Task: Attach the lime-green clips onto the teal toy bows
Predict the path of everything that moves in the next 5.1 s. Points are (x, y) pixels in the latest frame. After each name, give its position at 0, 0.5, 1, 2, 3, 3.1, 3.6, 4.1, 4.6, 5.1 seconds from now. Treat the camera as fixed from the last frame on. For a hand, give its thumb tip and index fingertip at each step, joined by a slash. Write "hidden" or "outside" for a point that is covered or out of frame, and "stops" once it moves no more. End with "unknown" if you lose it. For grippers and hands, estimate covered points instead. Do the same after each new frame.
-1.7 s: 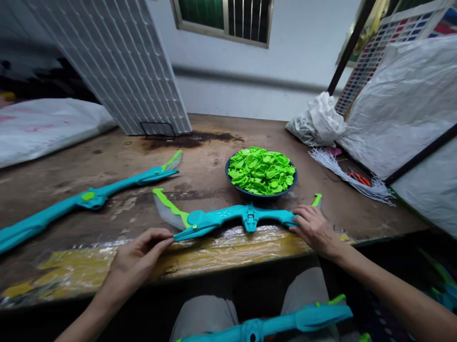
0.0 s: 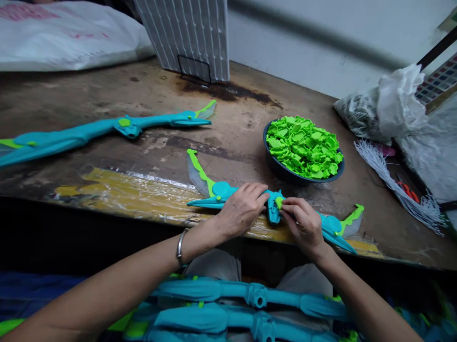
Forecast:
lime-green clip: hidden hidden hidden hidden hidden hidden hidden (308, 143) (280, 184) (280, 199)
left hand: (264, 203)/(268, 196) (262, 202)/(269, 197) (267, 211)/(277, 204) (240, 191)/(244, 190) (253, 197)/(249, 199) (256, 192)/(253, 193) (263, 210)/(267, 200) (262, 213)/(265, 201) (264, 209)/(264, 201) (265, 208)/(270, 201)
right hand: (284, 209)/(282, 211) (281, 213)/(275, 213) (284, 219)/(272, 209) (298, 154)/(298, 156) (310, 146)/(303, 143) (311, 144)/(304, 142) (310, 147)/(302, 142) (306, 147)/(304, 143) (283, 184)/(283, 179) (280, 206)/(283, 205)

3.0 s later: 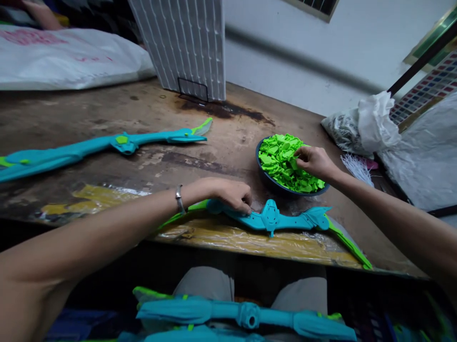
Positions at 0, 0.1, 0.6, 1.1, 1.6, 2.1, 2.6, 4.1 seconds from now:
lime-green clip: hidden hidden hidden (296, 159) (271, 199) (272, 213) stops
left hand: (246, 211)/(242, 213) (249, 206)/(246, 207) (256, 224)/(259, 214) (255, 227)/(257, 215) (257, 223)/(257, 215) (257, 223)/(263, 214) (258, 223)/(262, 215) (259, 227)/(271, 208)
right hand: (299, 162)/(293, 159) (300, 160)/(294, 158) (298, 163)/(292, 158) (295, 164)/(293, 159) (273, 199)/(274, 193) (271, 220)/(274, 219) (268, 221)/(268, 218) (280, 223)/(270, 210)

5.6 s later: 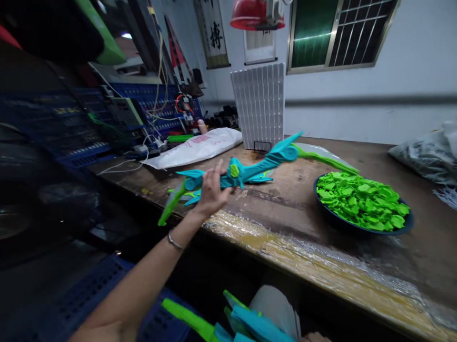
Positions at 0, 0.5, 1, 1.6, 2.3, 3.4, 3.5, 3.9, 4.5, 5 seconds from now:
teal toy bow: (235, 174) (218, 165) (226, 180) (230, 175) stops
teal toy bow: hidden hidden hidden (360, 328) (346, 249) (342, 254) stops
left hand: (231, 185)/(225, 161) (214, 167)/(214, 163) (221, 182)/(224, 176) (297, 267)/(300, 259) (293, 234)/(300, 223) (292, 234)/(300, 225) (302, 237)/(307, 228) (333, 254)/(334, 255) (333, 256)/(337, 261) (335, 260)/(339, 262)

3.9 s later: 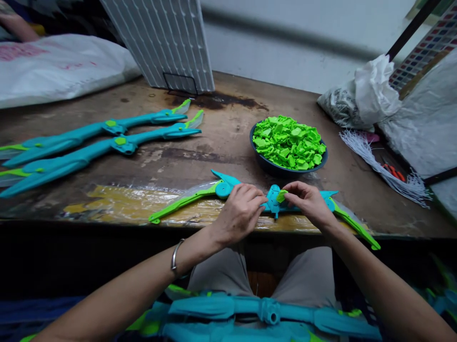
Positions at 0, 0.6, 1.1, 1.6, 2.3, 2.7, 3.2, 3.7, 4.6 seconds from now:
left hand: (265, 204)/(267, 204) (267, 204)/(270, 207) (268, 207)/(272, 207) (266, 210)/(274, 204) (267, 208)/(275, 200) (268, 209)/(274, 200) (266, 209)/(274, 197) (262, 212)/(274, 197) (271, 200)/(281, 184)
right hand: (282, 194)/(283, 192) (281, 195)/(284, 195) (284, 197)/(276, 187) (281, 190)/(280, 191) (276, 191)/(275, 193) (277, 193)/(275, 193) (280, 206)/(274, 193) (282, 204)/(271, 193) (289, 158)/(289, 159)

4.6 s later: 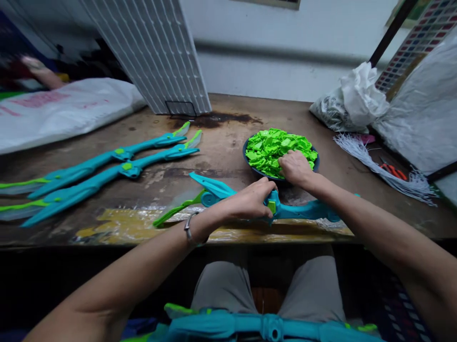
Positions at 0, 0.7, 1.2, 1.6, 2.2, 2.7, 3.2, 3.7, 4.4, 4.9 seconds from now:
teal toy bow: (274, 206) (263, 205) (267, 208) (263, 210) stops
lime-green clip: hidden (283, 176) (277, 205) (266, 210) (264, 207) (265, 207) (264, 207) (264, 208) (271, 203) (264, 207)
left hand: (266, 211)/(274, 194) (255, 209)/(264, 211) (265, 219)/(269, 216) (260, 221)/(263, 216) (261, 221)/(262, 213) (259, 220)/(263, 211) (256, 218)/(264, 211) stops
right hand: (281, 167)/(282, 168) (284, 180)/(281, 171) (278, 202)/(274, 201) (267, 204)/(265, 205) (264, 201)/(262, 204) (263, 200)/(263, 203) (264, 201)/(264, 205) (265, 201)/(261, 203) (271, 207)/(268, 200) (265, 213)/(264, 210)

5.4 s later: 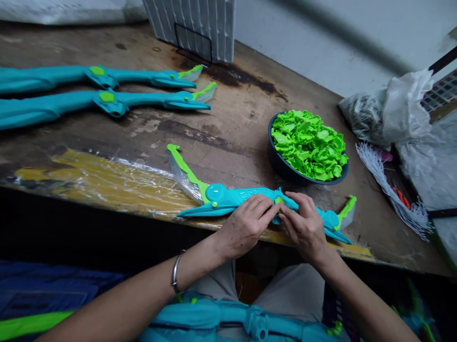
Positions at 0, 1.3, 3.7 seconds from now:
teal toy bow: (278, 206) (278, 213) (300, 225)
left hand: (268, 216)/(280, 205) (179, 221)/(183, 209) (208, 193)/(211, 183)
right hand: (283, 214)/(276, 207) (287, 225)/(280, 208) (405, 250)/(381, 232)

